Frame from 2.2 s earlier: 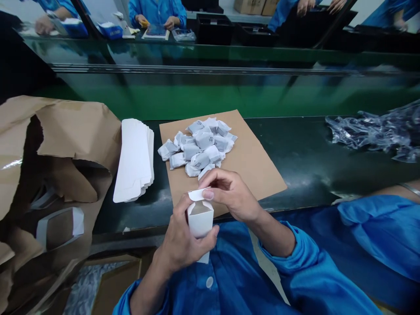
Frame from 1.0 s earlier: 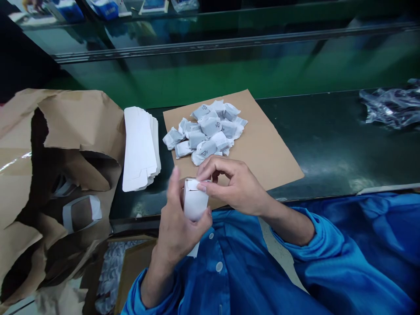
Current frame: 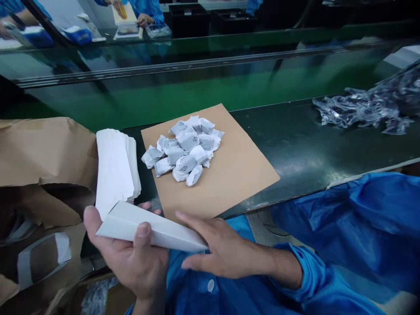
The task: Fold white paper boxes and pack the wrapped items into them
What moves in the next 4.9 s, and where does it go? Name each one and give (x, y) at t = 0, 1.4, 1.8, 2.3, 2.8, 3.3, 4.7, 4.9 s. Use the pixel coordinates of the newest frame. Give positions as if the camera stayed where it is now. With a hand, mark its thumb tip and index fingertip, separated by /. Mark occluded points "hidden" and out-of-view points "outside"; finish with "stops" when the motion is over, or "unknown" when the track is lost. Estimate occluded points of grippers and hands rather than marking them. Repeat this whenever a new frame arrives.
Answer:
white paper box: (151, 229) (168, 208) (169, 206) (174, 205) (234, 172) (280, 147) stops
white paper box: (113, 171) (113, 171) (113, 171) (113, 171) (114, 158) (157, 163) (170, 202) (162, 211)
small wrapped item: (186, 164) (192, 179) (188, 179) hidden hidden hidden hidden hidden
left hand: (149, 220)/(97, 210) (169, 213)/(163, 191) (173, 209)/(162, 188) (184, 208)/(173, 189) (129, 182)/(88, 168) (165, 204)/(99, 189) (153, 264)/(71, 242) unknown
right hand: (182, 258)/(178, 205) (191, 180)/(197, 169) (186, 180)/(195, 170) (187, 200)/(183, 194) unknown

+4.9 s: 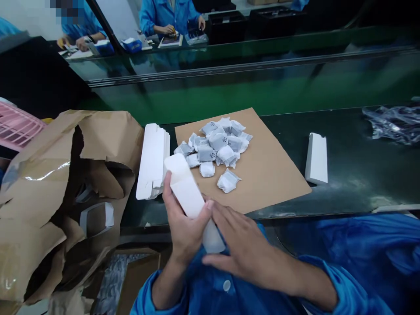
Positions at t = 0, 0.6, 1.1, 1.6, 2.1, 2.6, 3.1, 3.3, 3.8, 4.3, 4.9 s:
white paper box: (192, 199) (205, 220) (209, 223) (208, 219) (198, 223) (205, 204) (197, 207) (199, 206) (203, 213) (200, 207) (232, 191)
small wrapped item: (228, 181) (228, 181) (228, 181) (228, 181) (228, 181) (227, 179) (239, 185) (233, 193) (245, 205) (229, 192) hidden
right hand: (206, 240)/(206, 198) (226, 170)/(219, 181) (211, 206)/(210, 197) (211, 210)/(205, 206) (207, 235)/(207, 199) (223, 193)/(217, 189) (236, 192)/(242, 172) (234, 204)/(233, 186) (253, 216)/(237, 196) (236, 201)/(228, 186) (262, 176)/(255, 168)

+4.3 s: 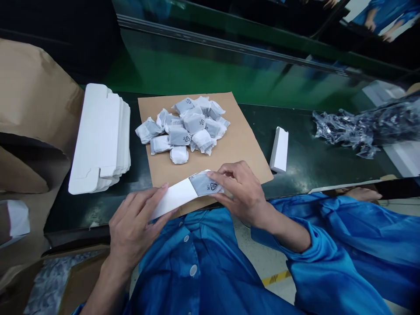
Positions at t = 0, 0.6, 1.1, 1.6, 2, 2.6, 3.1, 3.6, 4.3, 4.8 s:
white paper box: (171, 199) (211, 182) (272, 150) stops
white paper box: (94, 138) (94, 138) (104, 125) (55, 95) (164, 168) (199, 202) (200, 209) (179, 187) (185, 217) (192, 222)
left hand: (171, 207)/(170, 186) (193, 205)/(190, 180) (115, 152)/(83, 137) (97, 152)/(35, 124) (156, 210)/(56, 180) (153, 197)/(155, 193) (161, 207)/(171, 205) (203, 196)/(181, 166) (198, 208)/(188, 188) (198, 203)/(184, 179)
right hand: (213, 192)/(206, 175) (243, 166)/(236, 156) (266, 123)/(268, 127) (135, 167)/(139, 140) (180, 184)/(175, 171) (203, 199)/(191, 178) (202, 212)/(191, 192) (194, 208)/(195, 178) (216, 161)/(202, 162) (190, 180)/(190, 173)

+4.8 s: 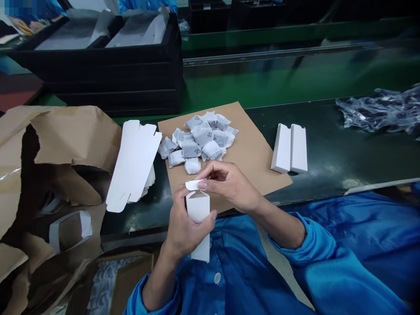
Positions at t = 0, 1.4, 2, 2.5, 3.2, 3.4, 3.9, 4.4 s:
white paper box: (199, 220) (198, 224) (178, 209) (199, 196) (211, 204) (212, 203) (211, 202) (206, 197)
small wrapped item: (211, 151) (211, 151) (226, 155) (240, 174) (248, 204) (245, 203) (240, 196) (231, 190)
left hand: (211, 208)/(195, 186) (202, 206)/(184, 182) (182, 182)/(165, 168) (195, 209)/(214, 196) (209, 212)/(218, 196) (211, 212)/(219, 194) (211, 211)/(213, 193) (208, 206)/(206, 189)
right hand: (196, 186)/(198, 181) (191, 202)/(185, 198) (222, 159)/(220, 142) (243, 180)/(241, 168) (251, 217)/(245, 197) (246, 210)/(238, 188) (245, 201)/(235, 191) (236, 192)/(233, 192)

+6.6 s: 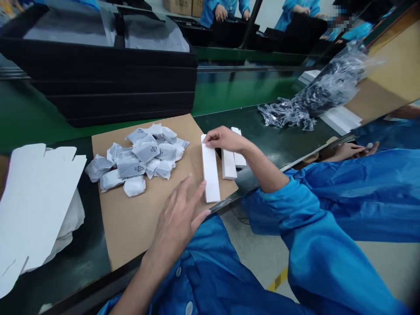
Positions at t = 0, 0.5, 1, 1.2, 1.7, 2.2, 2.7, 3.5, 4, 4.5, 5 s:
white paper box: (240, 156) (246, 146) (249, 141) stops
white paper box: (228, 163) (238, 148) (243, 145) stops
white paper box: (210, 170) (228, 150) (234, 148) stops
white paper box: (36, 210) (36, 210) (36, 210) (46, 188) (57, 200) (170, 215) (178, 228) (126, 210) (134, 240) (145, 246) (141, 248)
left hand: (206, 206)/(206, 180) (243, 176)/(243, 161) (133, 186)/(102, 167) (53, 215)/(10, 204) (53, 252)/outside (121, 237)/(127, 232) (143, 246)/(148, 232) (157, 208)/(88, 195) (151, 228)/(122, 210) (160, 232)/(147, 218) (160, 229)/(114, 214)
right hand: (206, 146)/(205, 147) (243, 159)/(241, 151) (248, 158)/(252, 141) (165, 219)/(152, 208) (57, 195)/(57, 198) (161, 230)/(144, 206) (174, 241)/(154, 220) (147, 265)/(141, 220) (145, 236)/(134, 214) (133, 210)/(145, 204) (134, 224)/(133, 219)

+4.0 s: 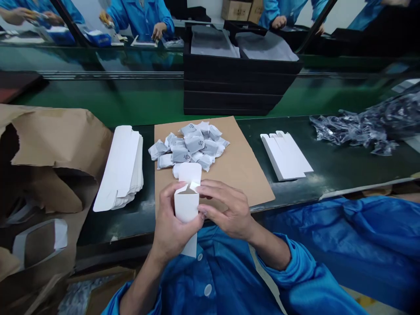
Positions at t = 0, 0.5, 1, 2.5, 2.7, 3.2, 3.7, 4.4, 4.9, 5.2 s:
white paper box: (187, 210) (193, 218) (191, 218) (179, 201) (185, 190) (181, 202) (182, 200) (191, 213) (187, 206) (202, 210)
small wrapped item: (181, 155) (181, 155) (181, 155) (178, 155) (201, 139) (231, 183) (226, 203) (226, 209) (215, 198) hidden
left hand: (198, 205)/(183, 183) (202, 212)/(196, 197) (203, 210)/(176, 185) (160, 181)/(145, 174) (171, 200)/(162, 176) (191, 212)/(202, 194) (196, 204)/(198, 191) (202, 211)/(207, 191) (203, 208)/(203, 183) (214, 207)/(211, 185)
right hand: (200, 208)/(196, 188) (197, 185)/(201, 184) (193, 196)/(190, 192) (175, 156)/(176, 153) (196, 149)/(196, 139) (233, 191)/(233, 176) (232, 213)/(228, 196) (234, 215)/(221, 202) (225, 209)/(220, 184) (218, 202)/(219, 182)

